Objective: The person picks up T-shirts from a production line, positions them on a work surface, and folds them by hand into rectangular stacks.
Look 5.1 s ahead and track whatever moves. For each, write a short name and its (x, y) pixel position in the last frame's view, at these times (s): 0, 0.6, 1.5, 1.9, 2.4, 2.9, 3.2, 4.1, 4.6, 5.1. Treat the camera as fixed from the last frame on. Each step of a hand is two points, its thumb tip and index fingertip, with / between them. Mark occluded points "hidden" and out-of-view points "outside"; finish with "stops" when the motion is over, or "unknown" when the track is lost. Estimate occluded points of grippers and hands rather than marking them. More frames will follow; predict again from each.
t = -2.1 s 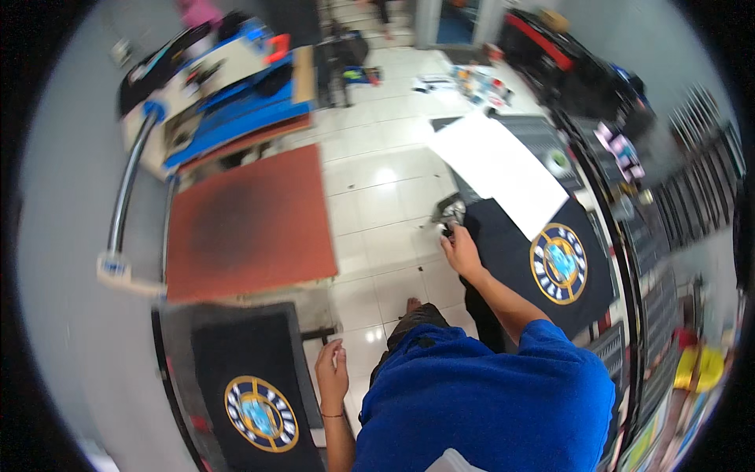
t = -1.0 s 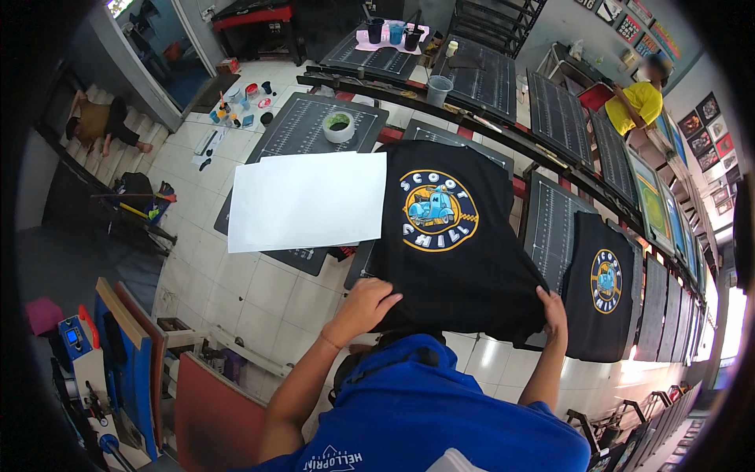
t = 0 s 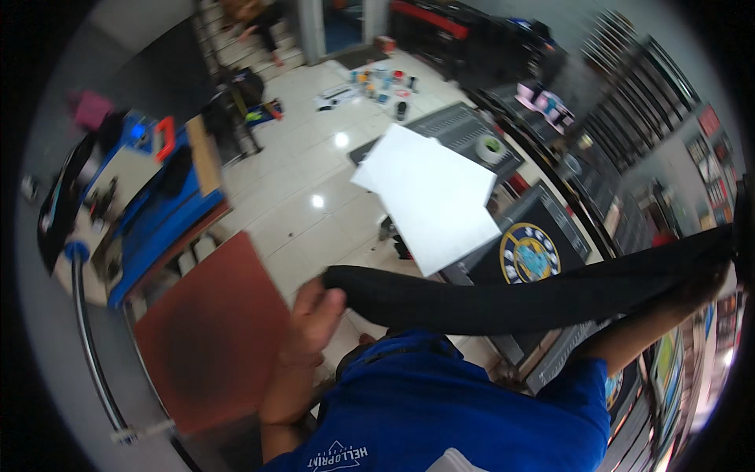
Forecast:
black T-shirt with scooter logo: (507, 304) (154, 372) (228, 351) (235, 350) (232, 346) (250, 338) (247, 338) (234, 345) (242, 337) (235, 349)
left hand: (331, 298)/(345, 274) outside (333, 426)/(327, 423) (360, 402)/(355, 400) (345, 406)/(344, 411) (214, 437)/(213, 436) (217, 435)/(221, 437) (199, 454)/(200, 454) (191, 433)/(199, 433) (269, 419)/(271, 407)
right hand: (723, 244)/(720, 223) (94, 101)/(92, 106) (231, 229)/(231, 232) (245, 226)/(246, 229) (228, 248)/(222, 246) (155, 308)/(149, 314) (160, 309)/(160, 310) (136, 328)/(130, 328) (139, 335)/(144, 333) (216, 256)/(238, 260)

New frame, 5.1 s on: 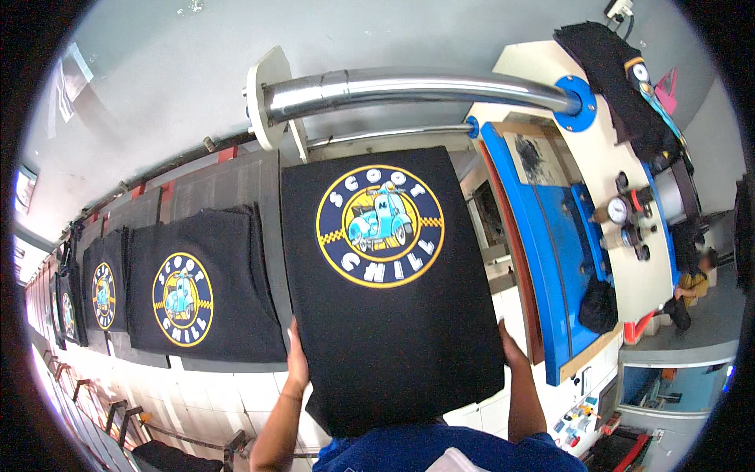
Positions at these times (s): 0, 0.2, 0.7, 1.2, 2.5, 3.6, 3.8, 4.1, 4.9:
black T-shirt with scooter logo: (389, 283) (393, 283) (399, 306) (394, 307) (354, 469) stops
white paper sheet: hidden hidden hidden outside (501, 456) (358, 204) (359, 204) (364, 211) (380, 243)
blue and cream sliding heat press head: (590, 224) (590, 224) (590, 224) (590, 224) (590, 224) (549, 186) (541, 181) (542, 192) (577, 404)
left hand: (291, 327)/(306, 315) (317, 391)/(333, 390) (299, 410)/(309, 405) (306, 413)/(308, 412) (421, 463)/(434, 437) (315, 236)/(309, 237) (318, 234)/(308, 236) (328, 240)/(319, 243) (358, 278)/(346, 278)
right hand: (503, 315)/(485, 327) (508, 373)/(491, 375) (530, 368)/(515, 359) (517, 389)/(517, 392) (461, 433)/(464, 436) (588, 263)/(601, 248) (580, 256)/(589, 249) (581, 257)/(589, 254) (584, 377)/(599, 353)

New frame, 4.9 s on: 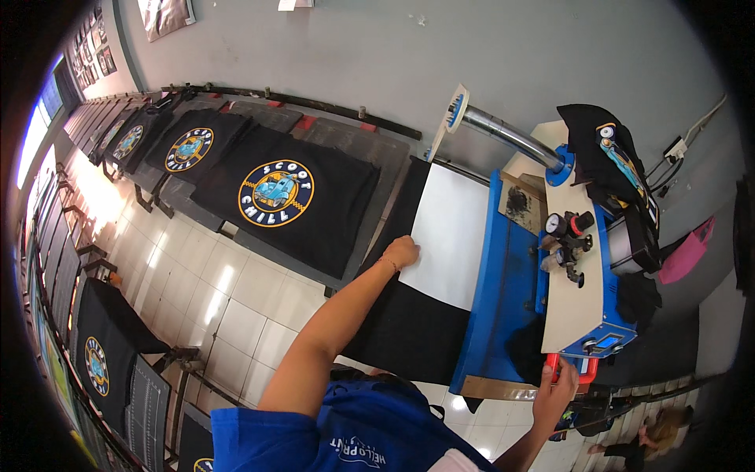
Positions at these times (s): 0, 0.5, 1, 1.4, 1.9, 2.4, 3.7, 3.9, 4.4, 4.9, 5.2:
white paper sheet: (448, 236) (426, 281) hidden hidden hidden hidden hidden hidden hidden hidden hidden
blue and cream sliding heat press head: (554, 277) (516, 402) outside outside outside stops
left hand: (419, 254)/(407, 252) (387, 308)/(370, 300) (310, 350)/(304, 350) (279, 366)/(275, 365) (230, 400)/(231, 399) (226, 406)/(221, 406) stops
right hand: (550, 372)/(565, 364) (560, 454)/(596, 439) outside (550, 459)/(583, 446) (522, 377)/(550, 358) (422, 344)/(420, 323) (445, 335)/(437, 325) (439, 338)/(432, 328) (385, 406)/(382, 380) (378, 416)/(378, 390) (374, 416)/(374, 389)

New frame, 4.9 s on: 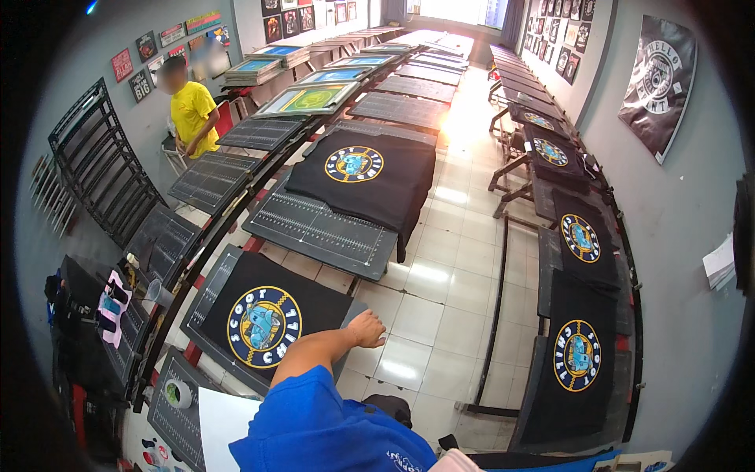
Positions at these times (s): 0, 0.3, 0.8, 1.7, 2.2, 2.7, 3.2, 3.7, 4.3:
left hand: (383, 341)/(374, 333) (383, 340)/(375, 333) (385, 340)/(376, 333) (382, 340)/(374, 333) (378, 340)/(369, 332) (379, 339)/(371, 332) (375, 335)/(369, 326) (374, 331)/(366, 322) (378, 328)/(365, 318)

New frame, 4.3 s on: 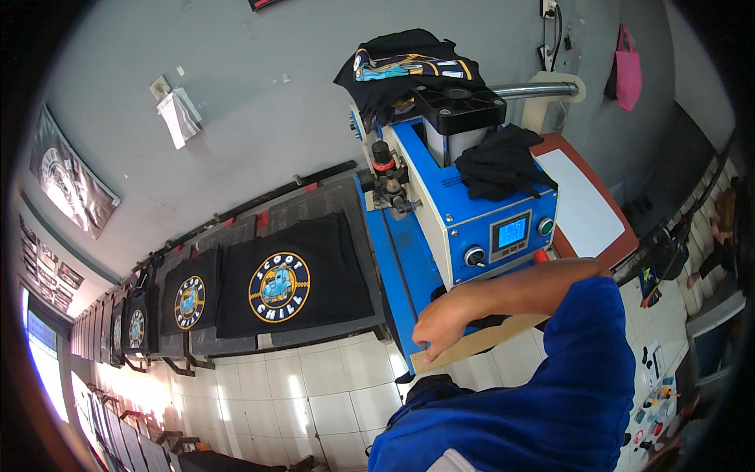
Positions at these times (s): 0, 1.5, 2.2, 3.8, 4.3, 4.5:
blue and cream sliding heat press head: (448, 218) (448, 218) (448, 218) (453, 223) (485, 205) (521, 188)
left hand: outside outside outside outside (344, 432)/(342, 437) (359, 392)/(358, 394)
right hand: (430, 364)/(431, 344) (428, 363)/(441, 342) (432, 363)/(433, 343) (445, 360)/(447, 342) (489, 331)/(481, 321) (538, 277)/(532, 265)

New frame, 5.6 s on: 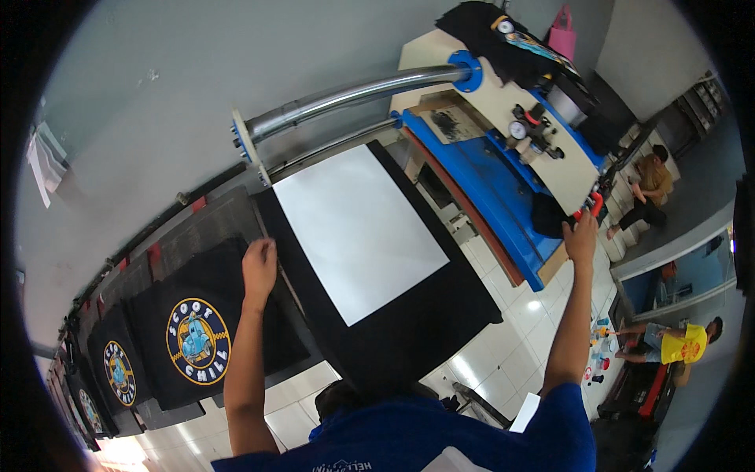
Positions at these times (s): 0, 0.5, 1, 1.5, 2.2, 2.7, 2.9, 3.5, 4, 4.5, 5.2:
black T-shirt with scooter logo: (407, 313) (407, 313) (407, 313) (407, 313) (407, 313) (407, 313) (382, 291) (367, 295) (360, 296) (387, 310) (366, 298)
white paper sheet: (360, 230) (362, 233) (371, 232) (423, 288) (503, 443) (517, 451) (518, 452) (536, 441) stops
left hand: (272, 245)/(271, 243) (281, 189)/(274, 185) (378, 254)/(380, 242) (442, 378)/(449, 371) (377, 417)/(370, 418) (316, 363)/(338, 359) (316, 359)/(348, 353) (306, 397)/(312, 396) (306, 416)/(311, 417) (315, 418)/(312, 406) (269, 379)/(276, 370)
right hand: (566, 224)/(584, 208) (530, 287)/(549, 267) (462, 323)/(466, 313) (467, 335)/(456, 335) outside outside outside (487, 320)/(471, 317) (491, 318)/(477, 311) (507, 381)/(508, 380) (509, 318)/(502, 312)

